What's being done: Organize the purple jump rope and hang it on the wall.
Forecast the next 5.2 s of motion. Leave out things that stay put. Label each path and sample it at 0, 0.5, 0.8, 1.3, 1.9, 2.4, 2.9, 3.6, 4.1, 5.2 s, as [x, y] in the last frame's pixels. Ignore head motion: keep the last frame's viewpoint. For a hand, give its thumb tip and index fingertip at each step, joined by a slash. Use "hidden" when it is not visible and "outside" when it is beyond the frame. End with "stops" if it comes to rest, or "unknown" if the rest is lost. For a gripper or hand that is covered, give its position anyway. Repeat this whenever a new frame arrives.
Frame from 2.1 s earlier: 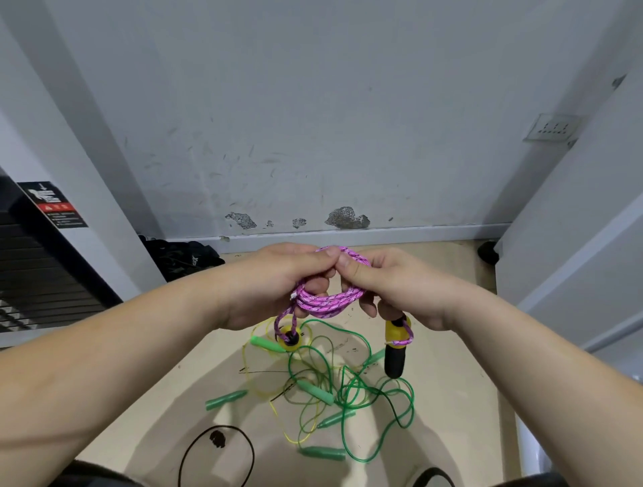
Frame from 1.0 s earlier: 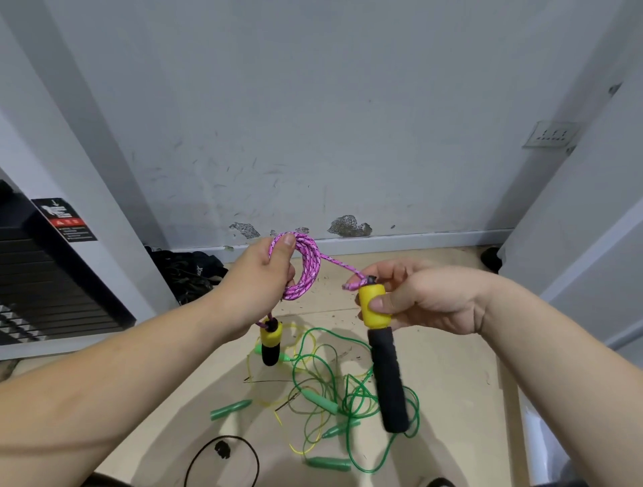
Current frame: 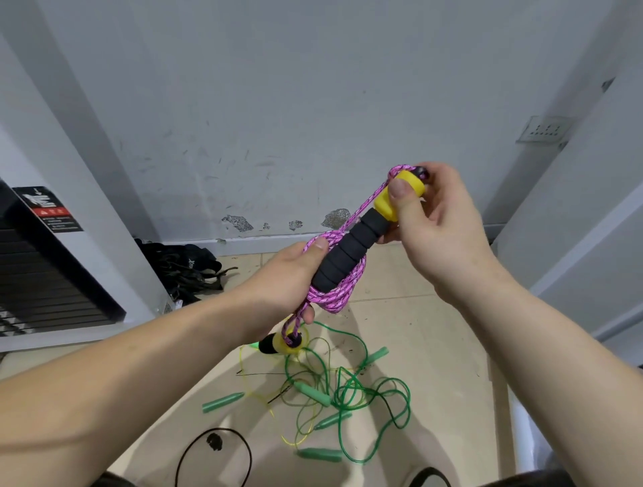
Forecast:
purple jump rope with yellow-black handles: [337, 276] [345, 273] [328, 265] [325, 257] [324, 263] [322, 269] [322, 265] [321, 277] [323, 279] [325, 271]
left hand: [324, 239]/[335, 266] [333, 247]/[346, 266] [315, 240]/[312, 257] [316, 233]/[321, 247] [314, 241]/[316, 252] [314, 262]/[321, 254] [308, 263]/[317, 255] [309, 264]/[319, 266] [310, 257]/[323, 254] [313, 249]/[331, 233]
right hand: [394, 178]/[402, 175] [408, 168]/[417, 164] [370, 218]/[370, 204] [337, 249]/[330, 217] [331, 258]/[320, 230] [332, 269]/[316, 232] [342, 271]/[315, 243] [326, 275]/[321, 258] [335, 213]/[314, 216] [325, 271]/[317, 264]

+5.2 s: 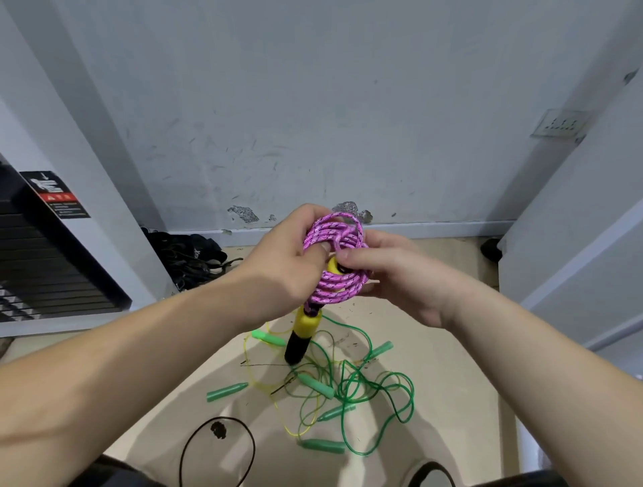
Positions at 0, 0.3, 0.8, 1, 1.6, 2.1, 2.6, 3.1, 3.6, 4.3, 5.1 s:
purple jump rope with yellow-black handles: [336, 263] [340, 262] [318, 253] [335, 271] [339, 256] [345, 211] [332, 151] outside outside hidden outside
left hand: [323, 240]/[343, 224] [325, 235]/[344, 219] [295, 225]/[318, 211] [317, 248]/[338, 224] [337, 254]/[349, 230] [332, 209]/[349, 175] [324, 146]/[341, 146] outside outside unknown
right hand: [336, 263]/[327, 256] [342, 266]/[342, 253] [328, 266]/[337, 279] [310, 257]/[313, 276] [343, 241]/[336, 241] [354, 189]/[343, 195] [334, 133]/[330, 143] outside outside unknown

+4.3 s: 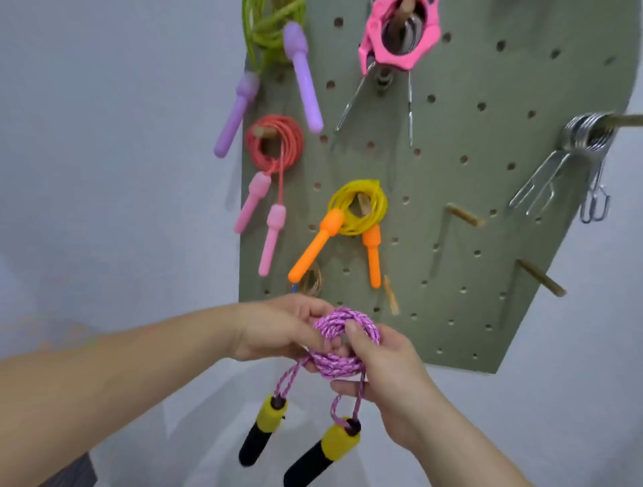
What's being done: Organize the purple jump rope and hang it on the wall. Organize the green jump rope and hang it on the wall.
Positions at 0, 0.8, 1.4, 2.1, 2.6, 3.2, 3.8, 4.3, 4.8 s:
purple jump rope with yellow-black handles: [343, 348] [389, 313] [386, 294] [385, 297] [389, 296] [374, 326] hidden hidden hidden
left hand: [330, 351]/[350, 335] [376, 314]/[382, 294] [380, 297]/[363, 295] [371, 310]/[373, 298] [356, 315]/[361, 304] outside outside outside outside
right hand: [349, 320]/[337, 330] [399, 297]/[399, 303] [393, 285]/[405, 290] [387, 287]/[384, 271] [407, 289]/[406, 295] [359, 464]/[353, 461] outside outside outside

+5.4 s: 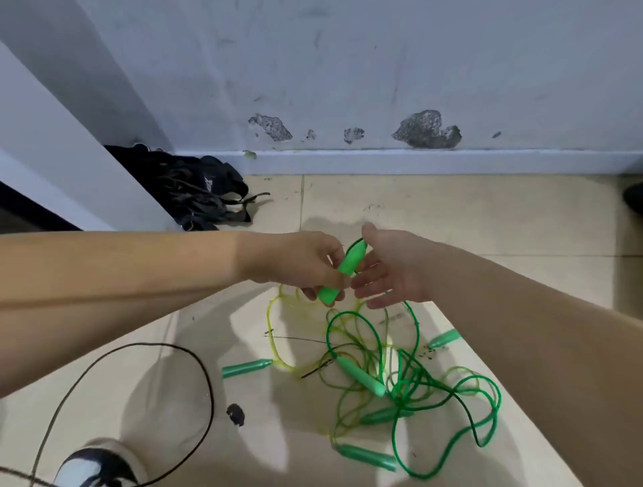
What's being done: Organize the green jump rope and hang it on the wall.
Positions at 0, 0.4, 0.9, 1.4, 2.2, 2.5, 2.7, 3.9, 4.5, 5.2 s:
green jump rope with bright green handles: [392, 362] [463, 372] [504, 354] [516, 227] [516, 161] [440, 231] [429, 187] [466, 155] [467, 178] [495, 223]
left hand: [351, 284]/[343, 276] [370, 271]/[334, 263] outside [553, 279]/[498, 275] [468, 194]/[445, 240] [529, 252]/[456, 290] unknown
right hand: [363, 230]/[355, 270] [449, 132]/[408, 127] unknown

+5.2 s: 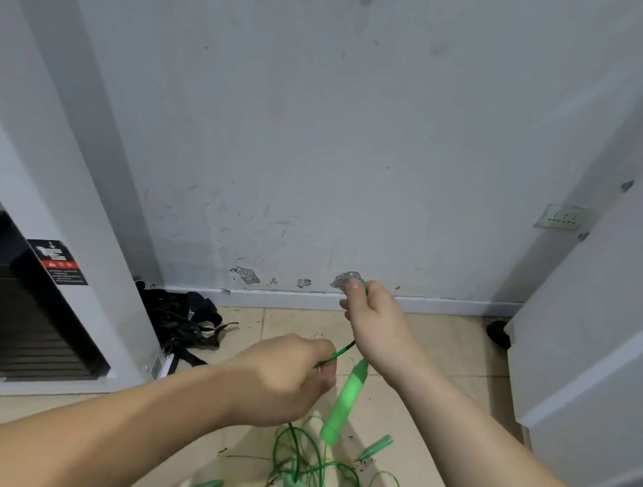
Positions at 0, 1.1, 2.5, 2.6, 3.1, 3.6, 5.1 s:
green jump rope with bright green handles: [350, 349] [343, 324] [345, 325] [357, 324] [337, 340] [361, 321] [345, 336]
left hand: [333, 373]/[325, 380] [316, 286]/[311, 295] [321, 338]/[323, 360] [336, 358]/[323, 382] [312, 280]/[315, 295] [344, 376]/[340, 397] [319, 285]/[320, 296]
right hand: [350, 277]/[344, 299] [336, 284]/[328, 318] [356, 282]/[347, 297] [369, 282]/[358, 294] [331, 285]/[323, 331] [361, 286]/[349, 303] [344, 283]/[332, 329]

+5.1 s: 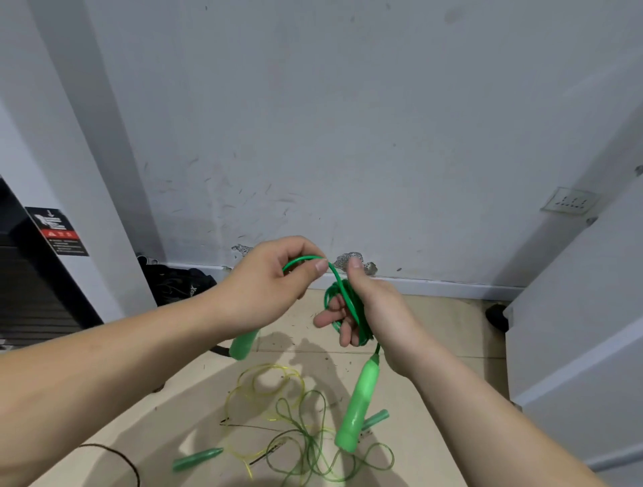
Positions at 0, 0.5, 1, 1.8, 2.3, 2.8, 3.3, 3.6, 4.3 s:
green jump rope with bright green handles: [348, 311] [340, 320] [335, 318] [325, 315] [322, 318] [324, 331] [301, 311] [307, 313] [314, 317]
left hand: [323, 260]/[324, 270] [321, 292]/[330, 311] [335, 279]/[343, 308] [332, 302]/[334, 316] [339, 272]/[313, 289] [339, 276]/[315, 321] [306, 255]/[282, 279] [307, 256]/[302, 296] [317, 261]/[314, 304]
right hand: [348, 258]/[335, 304] [339, 270]/[348, 308] [345, 274]/[345, 304] [355, 266]/[331, 312] [340, 293]/[322, 309] [347, 298]/[334, 304] [361, 328]/[337, 317] [371, 325]/[352, 310] [338, 309]/[332, 319]

